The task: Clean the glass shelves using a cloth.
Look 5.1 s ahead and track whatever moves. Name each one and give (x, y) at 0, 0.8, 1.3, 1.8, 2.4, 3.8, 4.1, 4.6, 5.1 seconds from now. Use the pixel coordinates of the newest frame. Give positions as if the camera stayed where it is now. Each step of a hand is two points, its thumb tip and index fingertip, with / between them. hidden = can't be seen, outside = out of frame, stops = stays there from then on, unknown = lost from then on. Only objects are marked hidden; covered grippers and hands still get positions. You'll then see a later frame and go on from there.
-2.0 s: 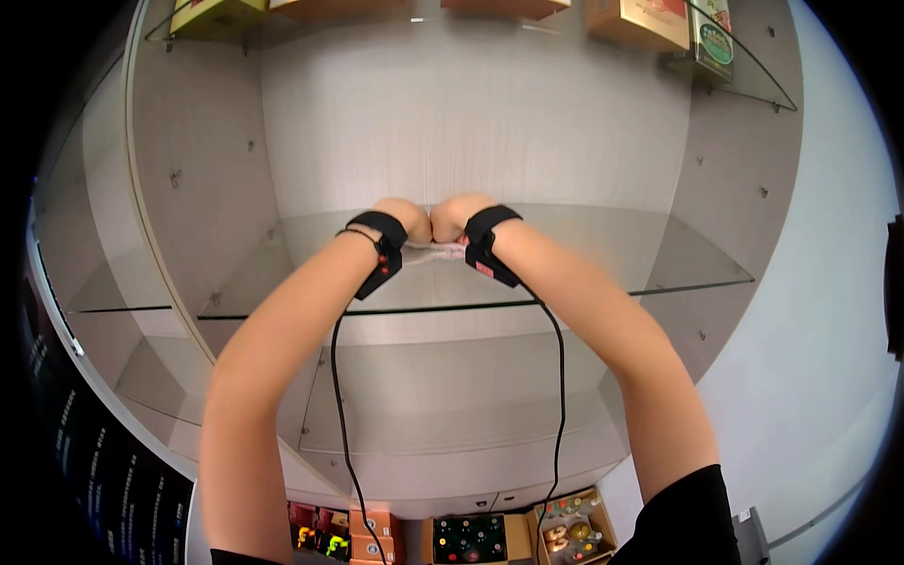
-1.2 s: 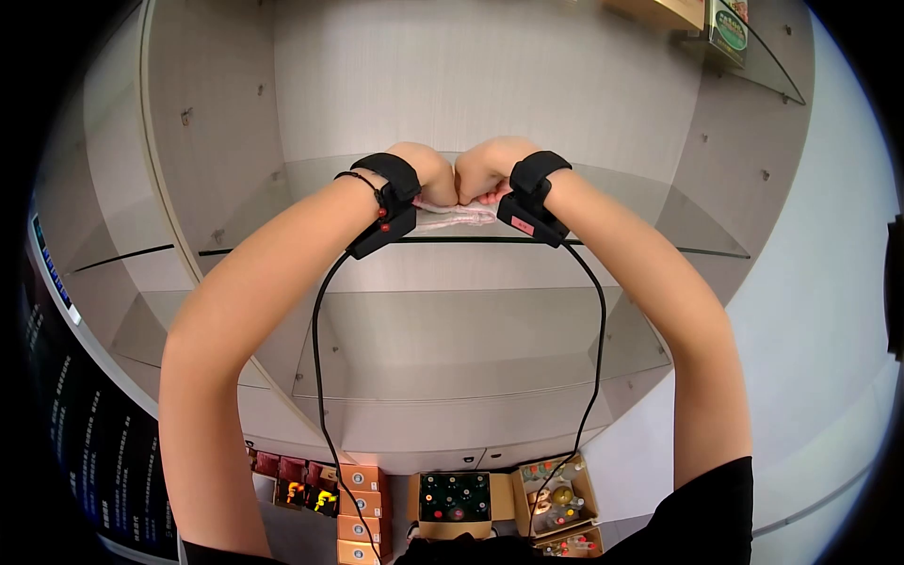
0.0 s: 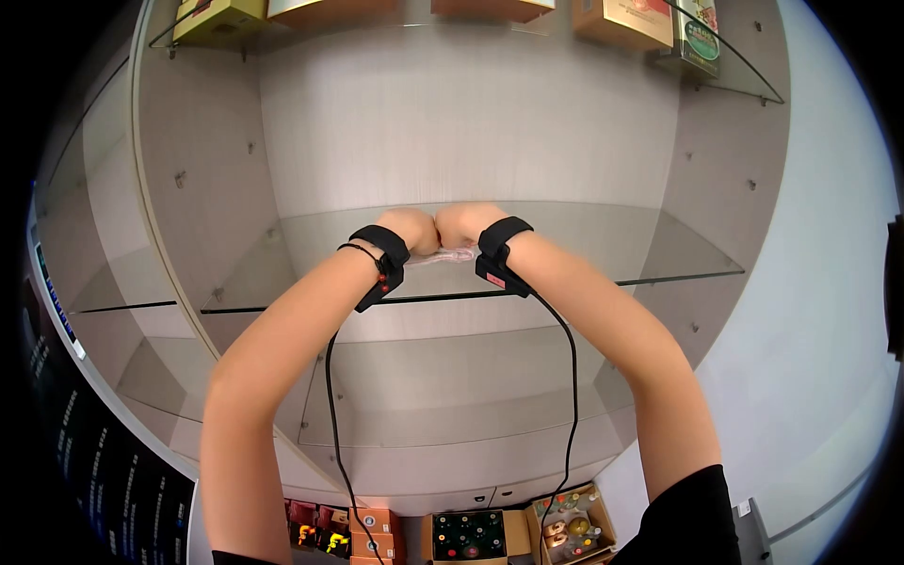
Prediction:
right hand: (459, 233)/(461, 234) (460, 242)/(459, 241) (459, 244)/(458, 242) (457, 245)/(456, 243) (456, 244)/(455, 242) (461, 248)/(462, 248) (458, 246)/(456, 246) (475, 247)/(479, 256) (461, 235)/(471, 237)

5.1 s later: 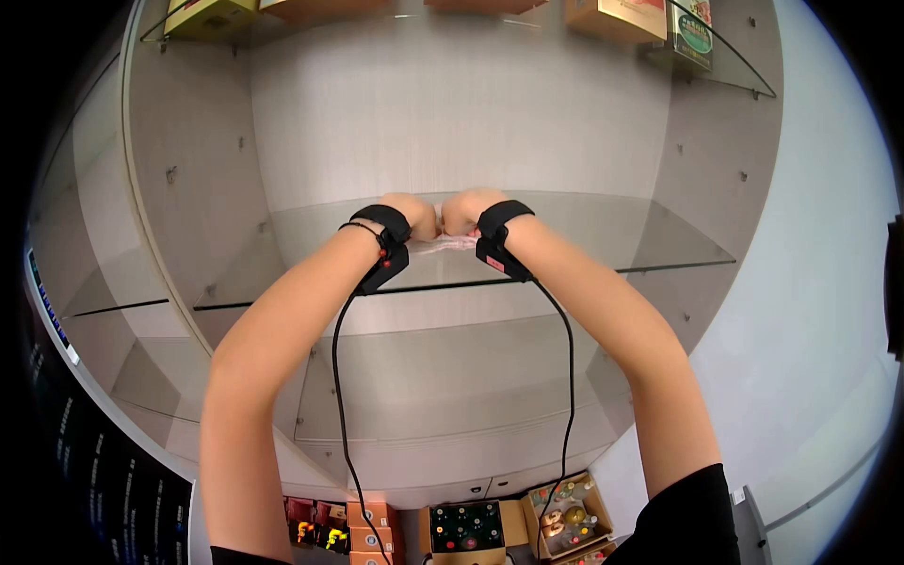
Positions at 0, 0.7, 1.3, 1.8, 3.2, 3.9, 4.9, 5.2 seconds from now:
white cloth with pink trim: (444, 240) (444, 257) (440, 237) (465, 252) (536, 292) (544, 241) (570, 260) (566, 244)
left hand: (440, 233)/(410, 233) (437, 245)/(416, 247) (440, 222)/(423, 223) (455, 246)/(433, 245) (527, 275)/(509, 274) (532, 229)/(515, 227) (559, 250)/(532, 247) (559, 234)/(539, 231)
right hand: (455, 224)/(466, 226) (467, 237)/(472, 244) (454, 216)/(460, 219) (490, 238)/(495, 239) (562, 268)/(564, 269) (554, 228)/(561, 230) (590, 245)/(598, 249) (587, 230)/(585, 234)

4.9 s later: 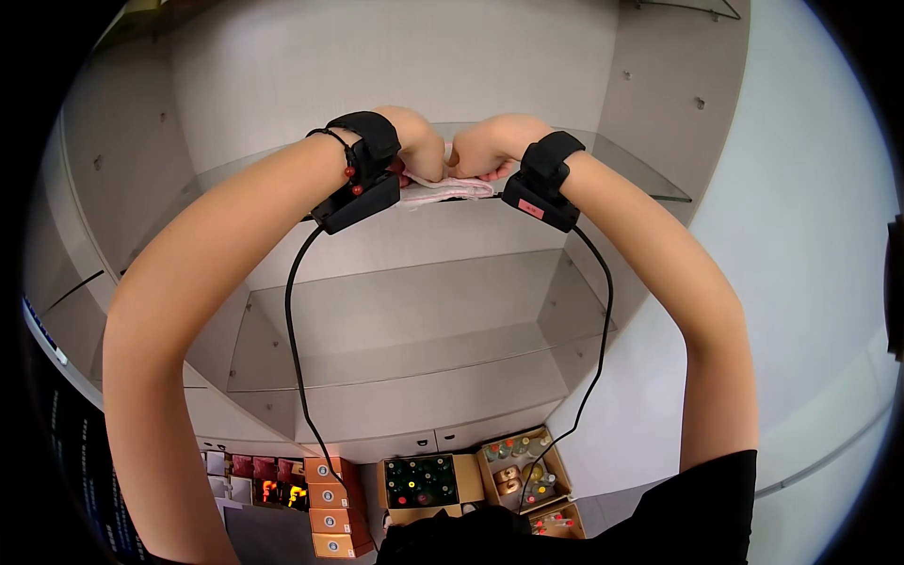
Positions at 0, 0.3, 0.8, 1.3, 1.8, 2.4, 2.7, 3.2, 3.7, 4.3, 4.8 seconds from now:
white cloth with pink trim: (448, 185) (448, 169) (453, 163) (476, 184) (463, 164) (470, 165) (473, 177) stops
left hand: (432, 174)/(403, 175) (436, 158)/(413, 157) (435, 151)/(418, 154) (463, 171)/(448, 160) (448, 155)/(439, 160) (455, 153)/(432, 158) (444, 168)/(436, 174) (443, 165)/(441, 169) (448, 168)/(444, 170) stops
right hand: (473, 167)/(484, 172) (473, 152)/(475, 158) (468, 153)/(469, 152) (496, 160)/(502, 168) (490, 151)/(483, 154) (487, 155)/(489, 153) (507, 161)/(511, 167) (497, 156)/(496, 160) (492, 163)/(494, 164) stops

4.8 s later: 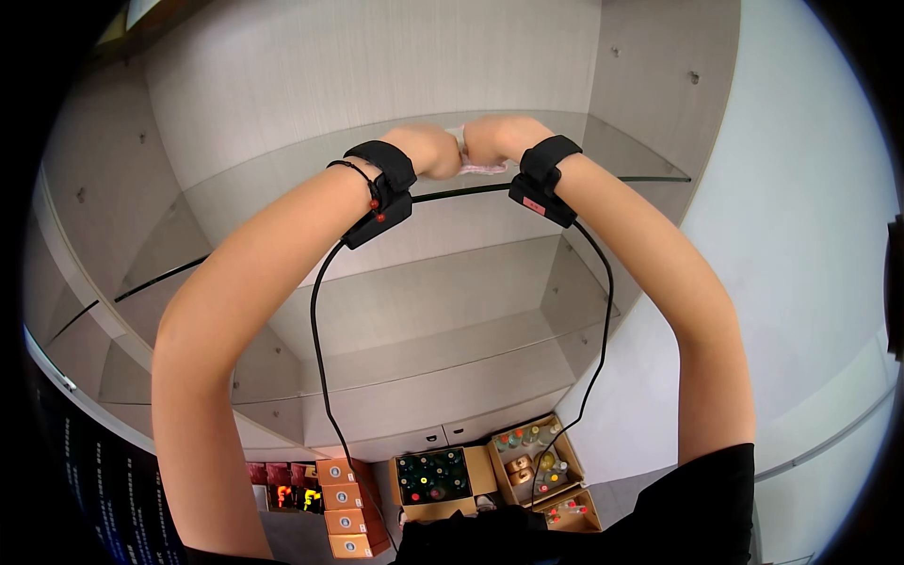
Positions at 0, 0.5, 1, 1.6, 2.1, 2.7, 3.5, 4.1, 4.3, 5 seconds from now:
white cloth with pink trim: (470, 164) (469, 164) (466, 161) (462, 164) (463, 172) (476, 157) (493, 193) (520, 143) (518, 141) (527, 141)
left hand: (444, 158)/(441, 160) (449, 159)/(438, 163) (456, 152)/(436, 161) (439, 152)/(428, 160) (454, 159)/(424, 165) (463, 143)/(446, 149) (483, 175)/(450, 172) (514, 135)/(496, 135) (518, 131)/(496, 131) (509, 130)/(495, 133)
right hand: (480, 152)/(486, 151) (482, 154)/(488, 154) (479, 153)/(486, 156) (479, 150)/(479, 150) (493, 154)/(494, 157) (495, 139)/(500, 147) (511, 163)/(528, 172) (524, 127)/(532, 131) (529, 127)/(532, 128) (540, 127)/(550, 129)

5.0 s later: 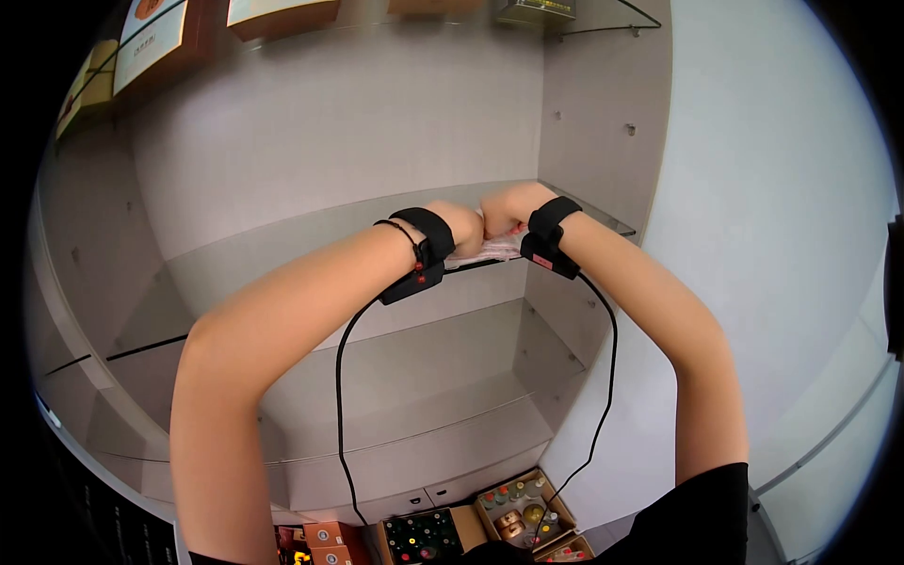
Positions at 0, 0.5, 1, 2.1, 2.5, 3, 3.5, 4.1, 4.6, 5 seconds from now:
white cloth with pink trim: (487, 246) (484, 247) (484, 240) (504, 250) (496, 238) (552, 258) (543, 238) (520, 238) (545, 240) (538, 231)
left hand: (469, 238)/(455, 242) (472, 235)/(455, 240) (459, 238)/(454, 239) (494, 240)/(476, 241) (479, 224)/(469, 227) (537, 243)/(526, 247) (533, 224)/(520, 224) (500, 225)/(496, 225) (531, 223)/(518, 226) (521, 216)/(513, 218)
right hand: (497, 230)/(506, 229) (502, 227)/(500, 227) (489, 222)/(489, 218) (511, 233)/(518, 230) (506, 220)/(503, 219) (558, 240)/(564, 235) (553, 220)/(549, 215) (521, 223)/(527, 217) (571, 221)/(566, 220) (551, 214)/(551, 207)

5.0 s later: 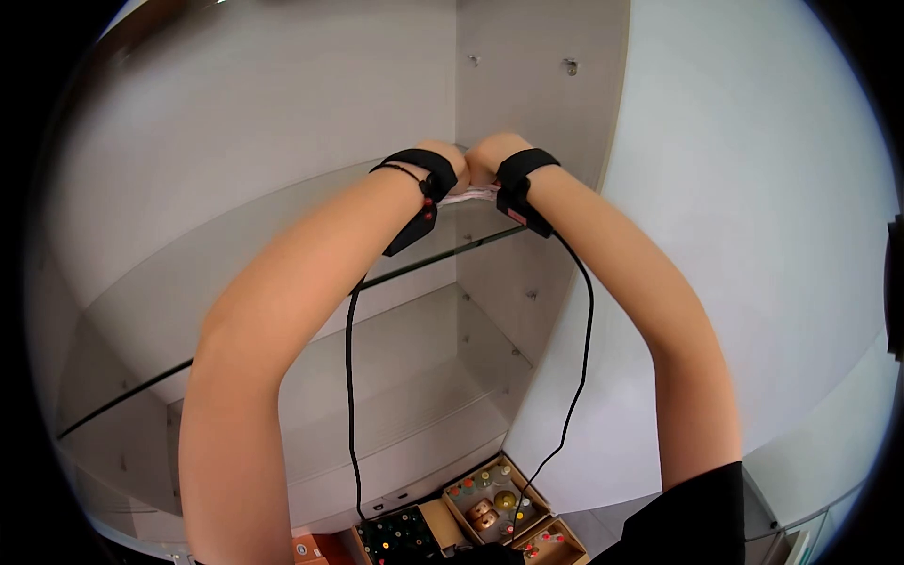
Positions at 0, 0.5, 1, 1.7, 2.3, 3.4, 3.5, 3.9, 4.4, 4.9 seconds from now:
white cloth with pink trim: (470, 192) (465, 201) (484, 207) (388, 268) (356, 424) (475, 306) (471, 297) (447, 273) (461, 292) (475, 313)
left hand: (452, 177)/(444, 181) (456, 186)/(442, 189) (460, 196)/(462, 190) (422, 305)/(413, 303) (363, 440)/(363, 424) (479, 323)/(473, 313) (473, 312)/(470, 302) (451, 284)/(445, 278) (460, 305)/(456, 303) (479, 326)/(473, 321)
right hand: (483, 174)/(482, 168) (482, 188)/(477, 181) (496, 193)/(502, 193) (459, 304)/(453, 294) (390, 420)/(388, 416) (485, 316)/(488, 320) (477, 303)/(480, 310) (455, 271)/(457, 279) (469, 298)/(475, 300) (479, 318)/(491, 320)

